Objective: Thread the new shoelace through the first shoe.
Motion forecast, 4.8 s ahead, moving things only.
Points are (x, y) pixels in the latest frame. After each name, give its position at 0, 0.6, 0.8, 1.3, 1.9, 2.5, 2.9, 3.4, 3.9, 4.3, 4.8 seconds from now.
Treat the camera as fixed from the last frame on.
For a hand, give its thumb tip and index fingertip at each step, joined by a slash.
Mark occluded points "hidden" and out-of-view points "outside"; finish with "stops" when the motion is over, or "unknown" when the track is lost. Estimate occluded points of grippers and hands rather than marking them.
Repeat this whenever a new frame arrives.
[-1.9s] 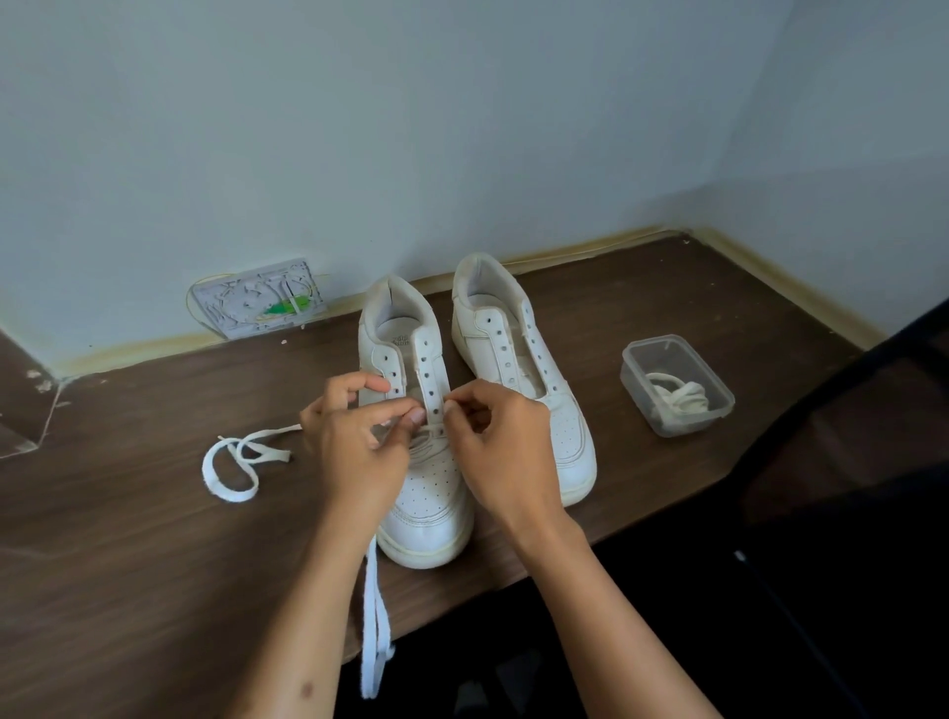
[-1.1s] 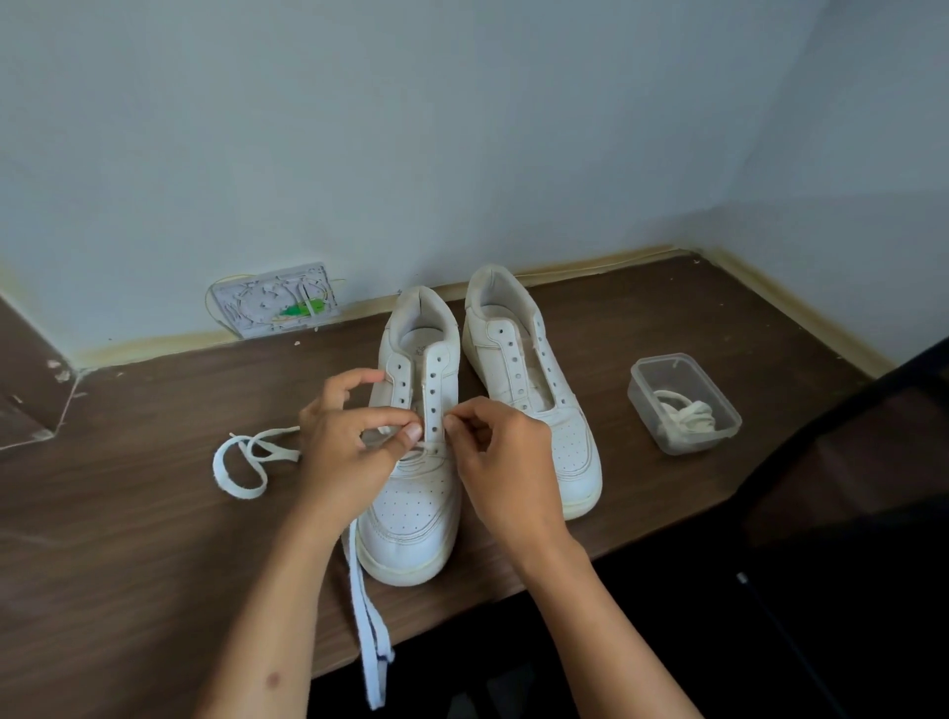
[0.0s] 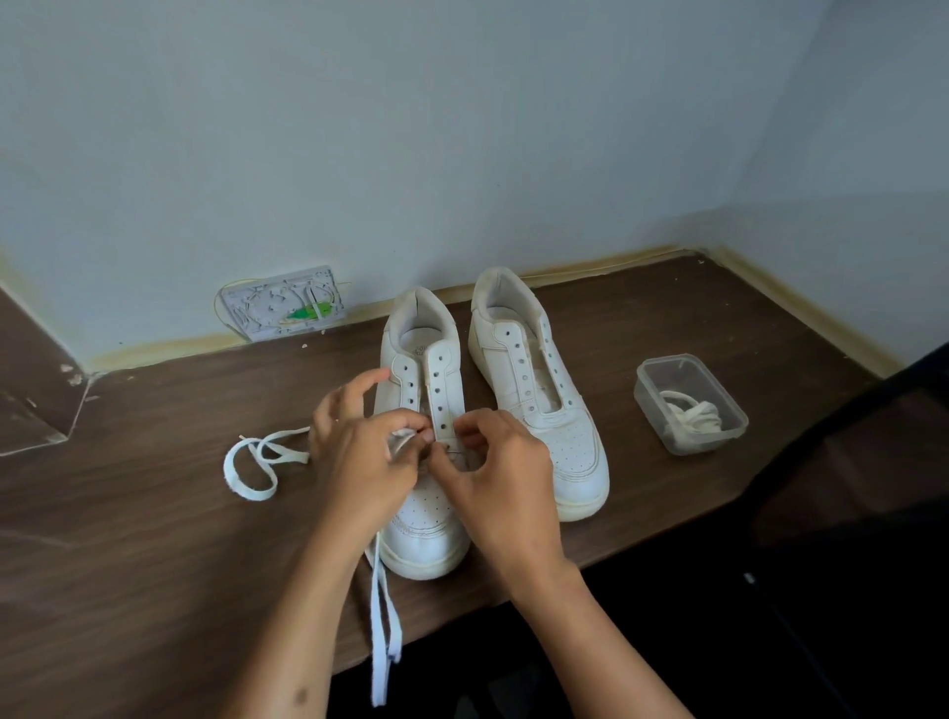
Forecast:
flat white shoelace: (377, 549) (408, 436) (406, 433) (427, 447) (431, 427) (434, 434) (429, 440) (446, 435) (448, 435) (438, 441) (418, 409)
left hand: (426, 434)/(436, 427) (431, 425)/(434, 417) (433, 423)/(441, 411) (391, 432)/(395, 419) (399, 436)/(397, 434) (404, 436)/(402, 435) (408, 432)/(408, 432) (406, 433)/(406, 433) (414, 437)/(409, 437) (415, 481)/(411, 502) (380, 373)/(378, 364)
right hand: (429, 440)/(453, 425) (435, 440)/(452, 426) (444, 422)/(451, 422) (578, 371)/(576, 373) (604, 374)/(593, 369) (611, 376)/(598, 371) (457, 426)/(455, 423) (502, 394)/(511, 380) (516, 391)/(524, 395) (500, 381)/(506, 391) (449, 424)/(439, 430)

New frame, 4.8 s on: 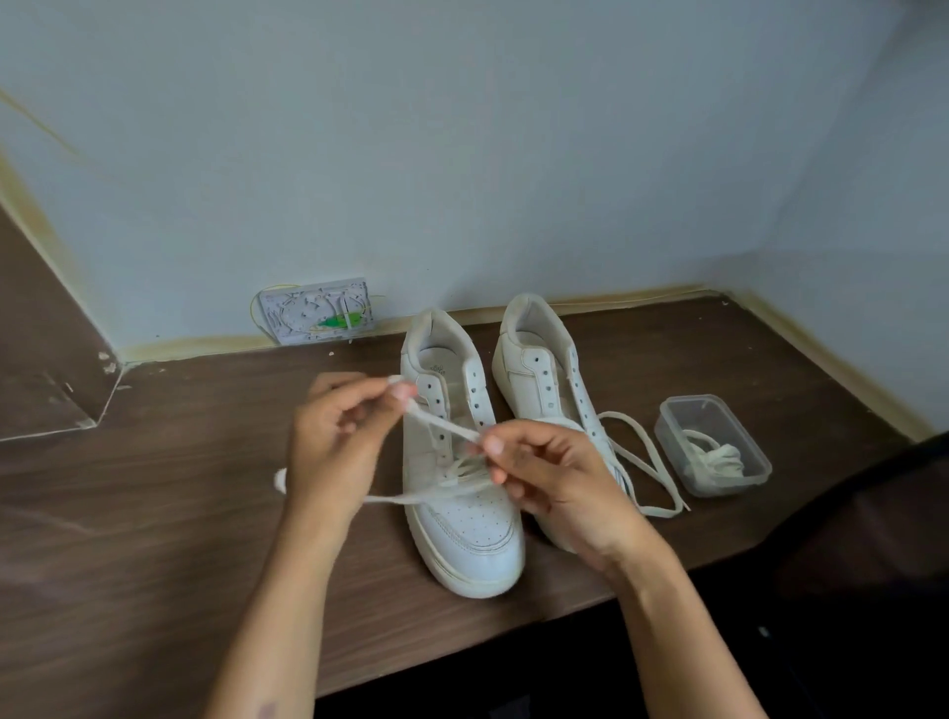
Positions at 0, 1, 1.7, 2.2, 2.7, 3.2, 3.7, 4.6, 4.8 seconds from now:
flat white shoelace: (449, 428) (496, 431) (457, 432) (489, 422) (479, 458) (468, 471) (505, 435) (512, 425) (491, 434)
left hand: (415, 389)/(412, 380) (475, 421)/(474, 391) (391, 430)/(390, 435) (487, 421)/(486, 408) (472, 431)/(477, 423) (475, 433)/(466, 418) (462, 438)/(459, 393) (516, 586)/(526, 509) (520, 578)/(531, 506)
right hand: (480, 446)/(469, 451) (519, 430)/(507, 446) (534, 434)/(513, 421) (506, 408)/(500, 396) (502, 420)/(504, 398) (496, 428)/(492, 408) (549, 417)/(536, 407) (654, 390)/(661, 380) (504, 429)/(508, 414)

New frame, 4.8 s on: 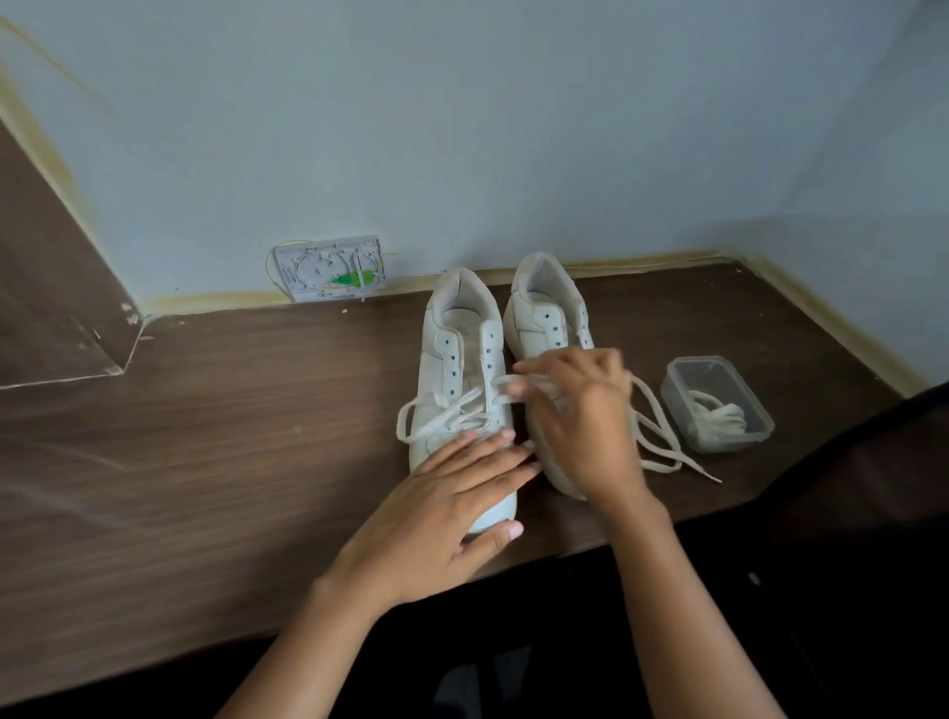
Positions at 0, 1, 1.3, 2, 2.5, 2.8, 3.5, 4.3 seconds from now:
flat white shoelace: (501, 385) (528, 376) (510, 398) (543, 418) (516, 401) (473, 403) (487, 375) (483, 385)
left hand: (526, 516)/(539, 452) (518, 501)/(542, 465) (499, 452)/(520, 441) (520, 417)/(553, 427) (444, 395)/(456, 415) (465, 387)/(472, 400) (443, 374)/(454, 354) (439, 396)/(462, 369)
right hand: (515, 380)/(519, 366) (590, 367)/(578, 356) (520, 405)/(521, 387) (568, 394)/(560, 324) (618, 356)/(626, 334) (475, 410)/(469, 394) (528, 363)/(538, 325) (510, 380)/(503, 370)

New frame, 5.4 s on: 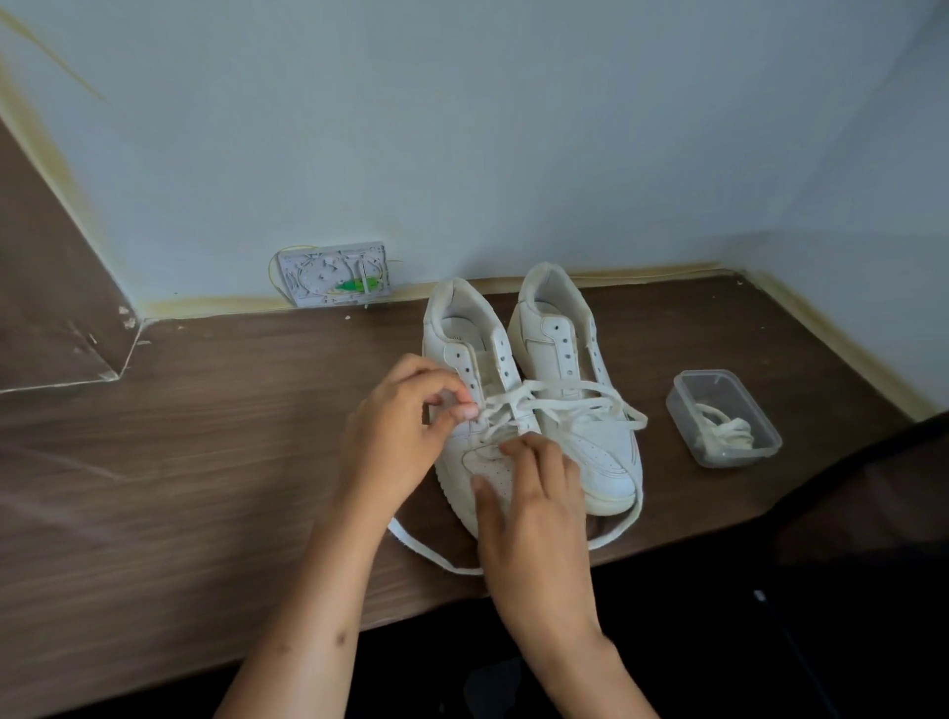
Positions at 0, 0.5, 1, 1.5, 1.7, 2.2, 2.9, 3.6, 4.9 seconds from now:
flat white shoelace: (512, 399) (489, 402) (489, 407) (504, 404) (503, 403) (492, 402) (473, 404) (469, 402) (489, 409)
left hand: (481, 407)/(472, 398) (352, 363)/(343, 359) (387, 350)/(387, 354) (482, 401)/(472, 400) (461, 388)/(461, 391) (443, 366)/(434, 364) (318, 343)/(314, 346) (424, 371)/(413, 376) (452, 393)/(479, 349)
right hand: (485, 479)/(502, 445) (472, 496)/(522, 443) (473, 499)/(527, 439) (475, 498)/(529, 441) (473, 500)/(528, 439) (474, 497)/(528, 440) (468, 510)/(528, 443) (458, 499)/(516, 435) (509, 389)/(511, 372)

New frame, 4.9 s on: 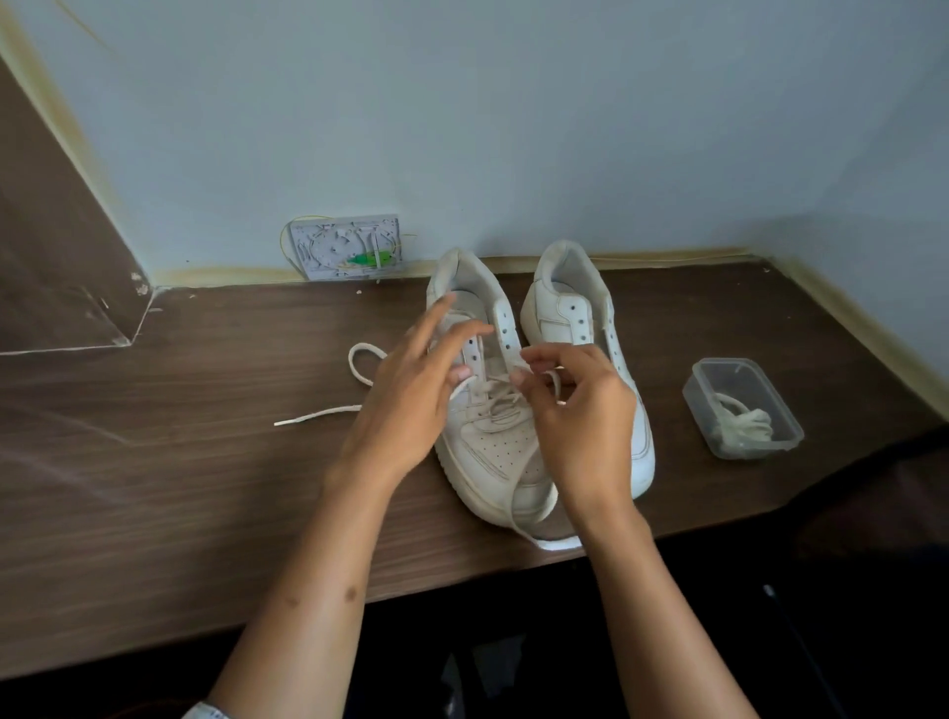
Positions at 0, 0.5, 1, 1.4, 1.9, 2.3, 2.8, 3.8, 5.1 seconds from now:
flat white shoelace: (500, 388) (505, 384) (496, 379) (489, 398) (488, 394) (479, 376) (499, 388) (444, 367) (471, 421)
left hand: (463, 371)/(492, 327) (468, 373)/(480, 330) (473, 382)/(465, 355) (475, 386)/(468, 354) (457, 366)/(465, 364) (362, 321)/(372, 321) (476, 374)/(474, 373) (346, 327)/(335, 317) (493, 465)/(478, 476)
right hand: (521, 369)/(523, 351) (555, 370)/(532, 350) (503, 374)/(499, 363) (490, 370)/(478, 363) (461, 465)/(449, 457) (500, 470)/(557, 437) (484, 474)/(547, 431) (488, 474)/(549, 426) (478, 457)/(535, 393)

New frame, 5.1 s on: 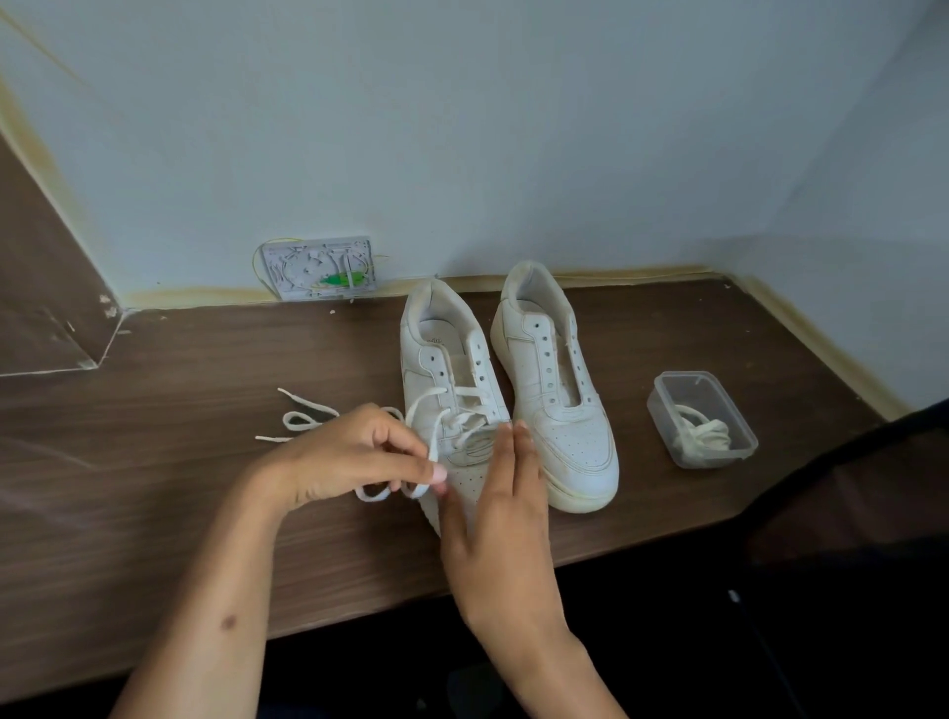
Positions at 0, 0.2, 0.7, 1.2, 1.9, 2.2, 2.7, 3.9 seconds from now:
white sneaker: (455, 409) (467, 427) stops
flat white shoelace: (434, 437) (396, 458) (443, 397) (469, 436) (479, 443) (470, 371) (483, 393) (471, 429)
left hand: (455, 480)/(442, 491) (453, 413)/(464, 420) (411, 351)/(423, 355) (506, 402)/(509, 387) (515, 405)/(517, 389) (424, 356)/(429, 352) (476, 384)/(473, 344) (470, 375)/(467, 372)
right hand: (442, 472)/(498, 409) (444, 451)/(445, 411) (483, 417)/(463, 447) (501, 406)/(477, 428) (514, 385)/(500, 410) (524, 383)/(511, 392) (506, 389)/(523, 368) (494, 389)/(495, 373)

